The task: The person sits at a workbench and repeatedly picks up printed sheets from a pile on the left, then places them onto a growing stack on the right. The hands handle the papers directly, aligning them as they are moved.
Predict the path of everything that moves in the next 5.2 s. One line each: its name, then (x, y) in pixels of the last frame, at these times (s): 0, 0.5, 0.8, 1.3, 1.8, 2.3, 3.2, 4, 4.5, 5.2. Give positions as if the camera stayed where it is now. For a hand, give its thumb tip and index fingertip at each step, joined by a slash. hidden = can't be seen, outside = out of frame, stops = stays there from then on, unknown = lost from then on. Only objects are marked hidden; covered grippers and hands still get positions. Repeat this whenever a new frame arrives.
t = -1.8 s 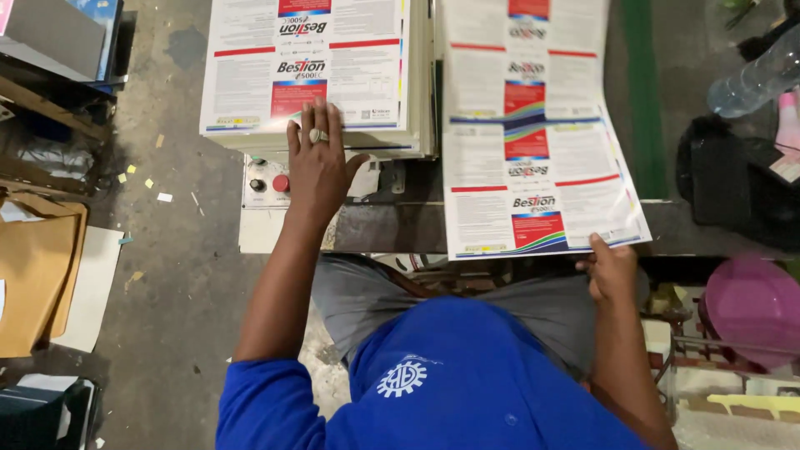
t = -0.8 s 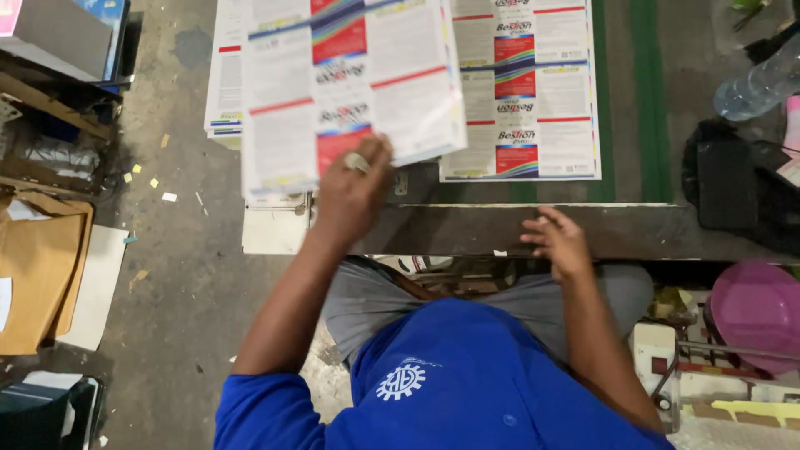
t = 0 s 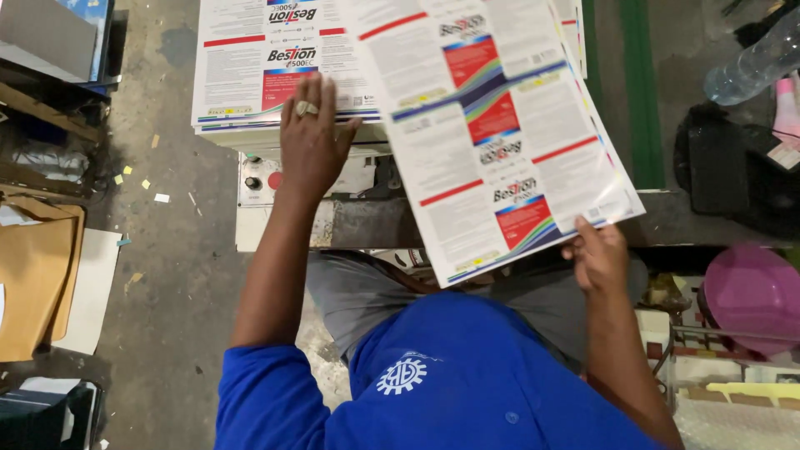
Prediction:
printed label sheet: (482, 95) (521, 147) (505, 117) (554, 20) (554, 20) (554, 20) hidden hidden hidden hidden
printed label sheet: (288, 44) (302, 61) (312, 72) (322, 61) (403, 72) (526, 119) (504, 89) outside stops
printed label sheet: hidden hidden hidden (208, 58) (208, 58) (208, 58) (300, 65) (344, 96) (509, 144) (484, 107)
printed label sheet: hidden hidden hidden hidden hidden hidden hidden (232, 29) (282, 11) (300, 60)
left hand: (360, 122)/(330, 84) (332, 128)/(330, 112) (346, 137)/(344, 123) (380, 175)/(377, 152) (477, 217)/(467, 181) (369, 142)/(332, 93) (360, 142)/(356, 125) (443, 185)/(431, 150) (353, 147)/(323, 106) (342, 146)/(337, 130)
right hand: (580, 218)/(578, 212) (592, 250)/(589, 245) (560, 222)/(558, 214) (539, 208)/(542, 195) (524, 199)/(522, 182) (602, 242)/(604, 233) (559, 183)/(558, 180) (546, 196)/(546, 180) (601, 252)/(602, 243) (567, 195)/(566, 189)

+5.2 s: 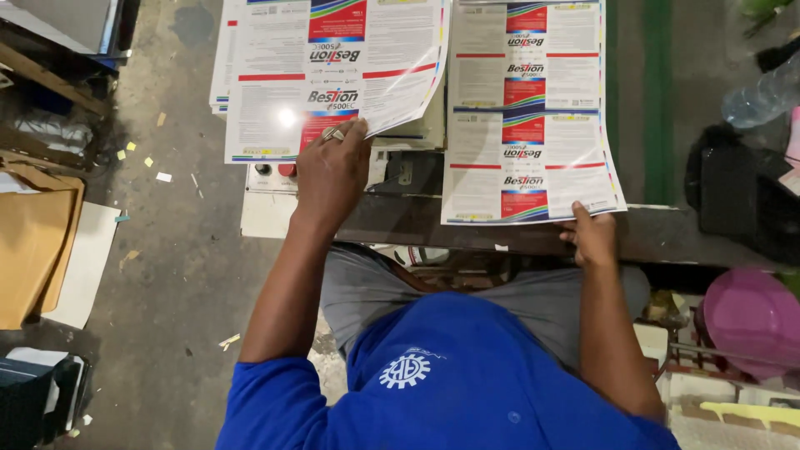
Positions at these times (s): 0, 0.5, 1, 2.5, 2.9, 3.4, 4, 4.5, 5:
printed label sheet: (525, 112) (453, 84) (453, 84) hidden hidden hidden hidden hidden hidden
printed label sheet: (338, 53) (341, 73) (419, 100) (502, 75) (502, 75) (502, 75) hidden hidden hidden
printed label sheet: hidden (182, 14) (182, 14) (324, 20) (427, 66) (532, 130) (527, 148) (519, 96) (546, 78)
printed label sheet: hidden hidden hidden (125, 28) (125, 28) (125, 28) (307, 28) (284, 37) (381, 91)
left hand: (365, 143)/(361, 126) (441, 217)/(449, 190) (385, 156)/(366, 122) (363, 167)/(363, 148) (490, 242)/(493, 212) (365, 146)/(323, 96) (347, 110)/(344, 99) (343, 150)/(342, 130) (476, 239)/(477, 207)
right hand: (576, 208)/(575, 201) (524, 235)/(520, 219) (568, 219)/(566, 205) (573, 208)/(576, 197) (515, 216)/(509, 196) (588, 253)/(591, 243) (571, 255)/(574, 246) (558, 208)/(557, 203) (511, 207)/(510, 186)

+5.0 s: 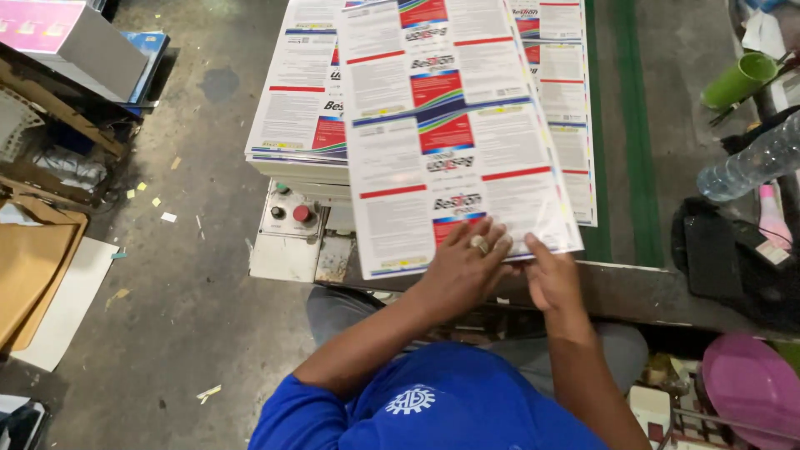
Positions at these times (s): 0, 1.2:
printed label sheet: (440, 112) (541, 194)
printed label sheet: (306, 63) (427, 96)
left hand: (498, 265)/(501, 234) (397, 166)/(397, 160)
right hand: (529, 240)/(528, 221) (587, 303)/(593, 293)

